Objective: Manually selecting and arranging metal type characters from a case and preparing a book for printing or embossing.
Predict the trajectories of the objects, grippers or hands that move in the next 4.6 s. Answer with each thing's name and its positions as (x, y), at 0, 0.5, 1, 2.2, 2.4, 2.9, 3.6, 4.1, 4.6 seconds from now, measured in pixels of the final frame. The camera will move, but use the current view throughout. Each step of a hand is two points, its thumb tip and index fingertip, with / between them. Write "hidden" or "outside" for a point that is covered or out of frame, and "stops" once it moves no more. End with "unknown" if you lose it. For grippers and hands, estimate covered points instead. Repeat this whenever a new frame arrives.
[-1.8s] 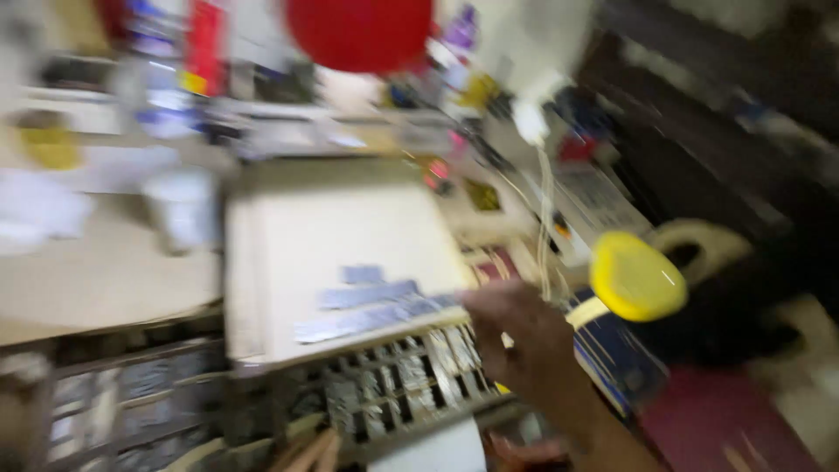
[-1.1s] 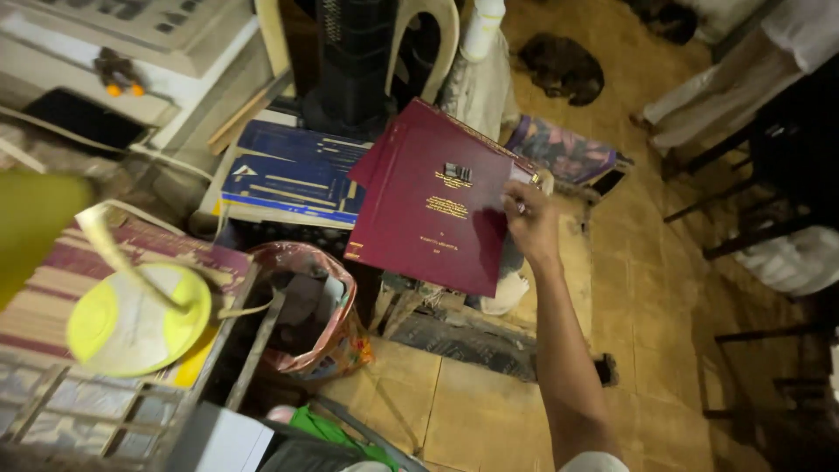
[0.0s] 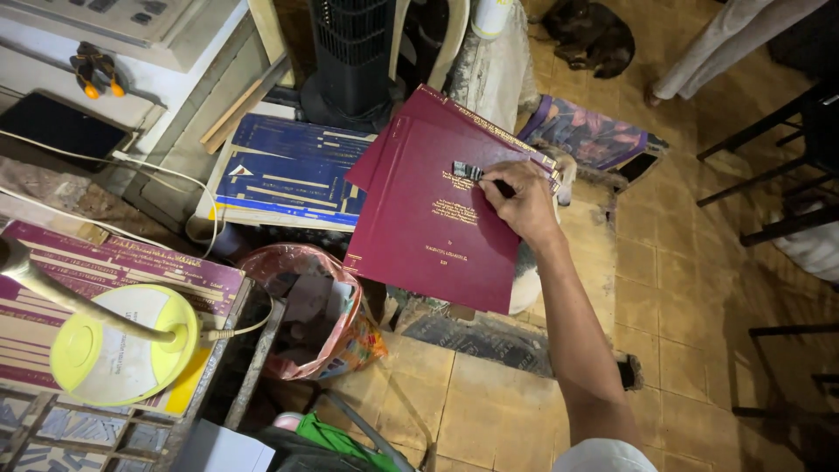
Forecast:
small metal type piece: (481, 177) (481, 179) hidden outside (165, 423) (286, 419) outside hidden hidden
right hand: (481, 183)/(481, 180) (483, 185)/(479, 181) (359, 297)/(363, 296) outside (163, 420)/(158, 420) (286, 418)/(282, 418) outside outside outside

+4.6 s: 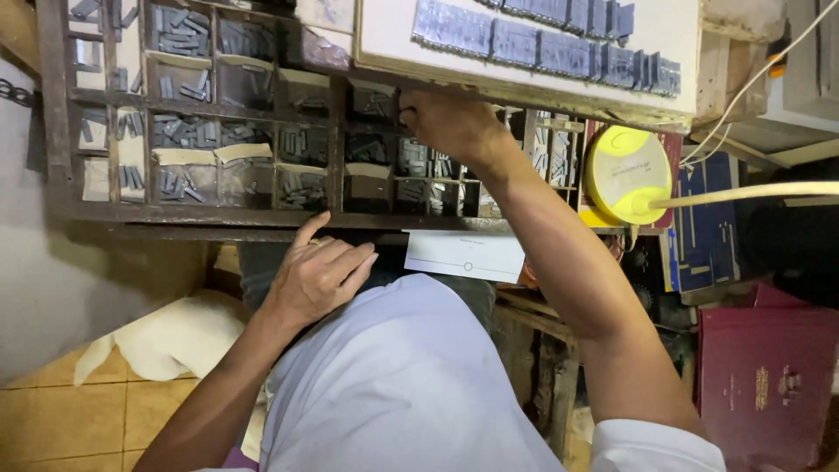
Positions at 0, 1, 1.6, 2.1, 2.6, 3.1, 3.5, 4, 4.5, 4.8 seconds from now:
white paper slip: (464, 256) (464, 256) (464, 256) (464, 256) (464, 256) (464, 256) (464, 256) (459, 257) (434, 233) (435, 232)
small metal type piece: hidden (513, 210) (467, 253) (465, 268) (414, 236) (362, 203) (321, 176) (326, 178) stops
left hand: (371, 250)/(367, 254) (375, 258)/(377, 255) (450, 275)/(462, 262) (452, 272)/(460, 270) unknown
right hand: (410, 114)/(410, 133) (510, 214)/(508, 195) (484, 257)/(480, 244) (478, 268)/(472, 254) unknown

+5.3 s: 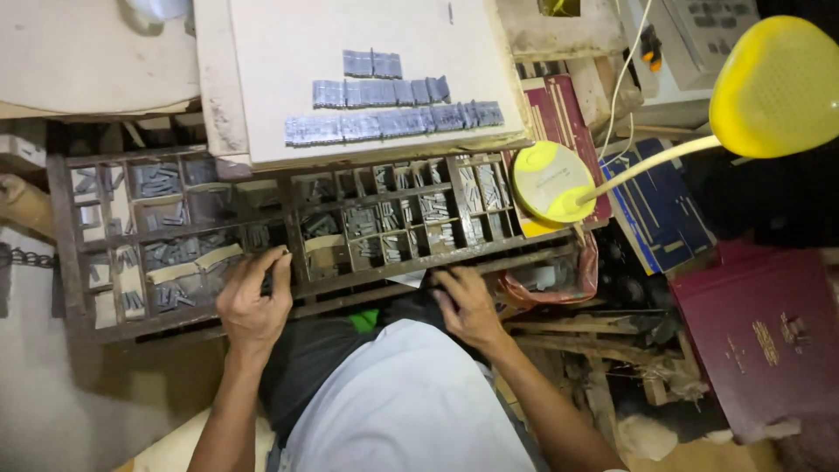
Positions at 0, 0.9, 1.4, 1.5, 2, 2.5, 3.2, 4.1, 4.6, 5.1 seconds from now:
maroon book cover with gold lettering: (760, 344) (760, 344) (760, 344) (760, 344) (760, 344) (760, 344) (760, 344) (760, 344) (760, 344) (794, 384)
white paper slip: (408, 278) (408, 278) (408, 278) (408, 278) (408, 278) (399, 285) (431, 270) (435, 289) (409, 293) (409, 293)
left hand: (285, 252)/(283, 249) (291, 262)/(290, 260) (344, 295)/(340, 291) (343, 296)/(340, 291) (343, 295)/(343, 287) (385, 310)/(387, 312) (417, 291)/(421, 288) (442, 319)/(446, 314) (437, 318)/(440, 313) unknown
right hand: (438, 291)/(436, 277) (447, 277)/(457, 277) (455, 267)/(459, 264) (452, 268)/(457, 265) (451, 280)/(450, 275) (473, 305)/(471, 295) (514, 339)/(512, 329) (782, 457)/(754, 458) (748, 444)/(737, 455) (757, 450)/(743, 459)

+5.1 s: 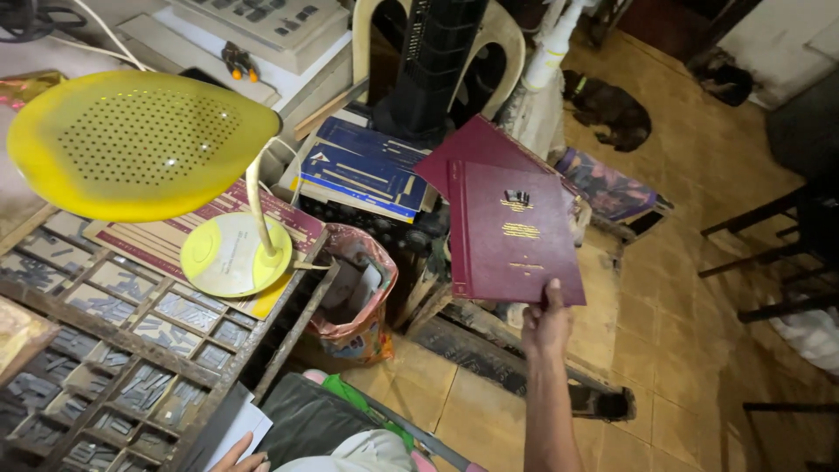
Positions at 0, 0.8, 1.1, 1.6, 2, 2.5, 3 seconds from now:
maroon book cover with gold lettering: (516, 232) (499, 285) (477, 303) (465, 306) stops
right hand: (552, 281)/(552, 295) (580, 274)/(582, 268) (559, 273)/(557, 275) (538, 269)/(550, 284) (530, 268)/(532, 282) stops

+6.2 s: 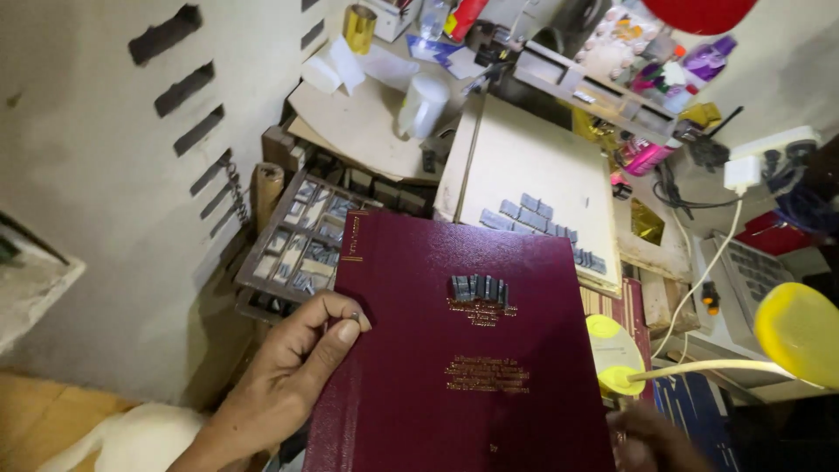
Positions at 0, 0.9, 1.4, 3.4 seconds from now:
maroon book cover with gold lettering: (461, 361) (411, 399) (411, 404) hidden
small row of metal type: (478, 288) (418, 323) (426, 325) (408, 334)
small metal type piece: (355, 317) (299, 366) (308, 366) hidden
thin metal type piece: hidden (440, 322) hidden (584, 204)
left hand: (349, 324)/(366, 332) (296, 375)/(315, 376) (303, 374)/(322, 375) unknown

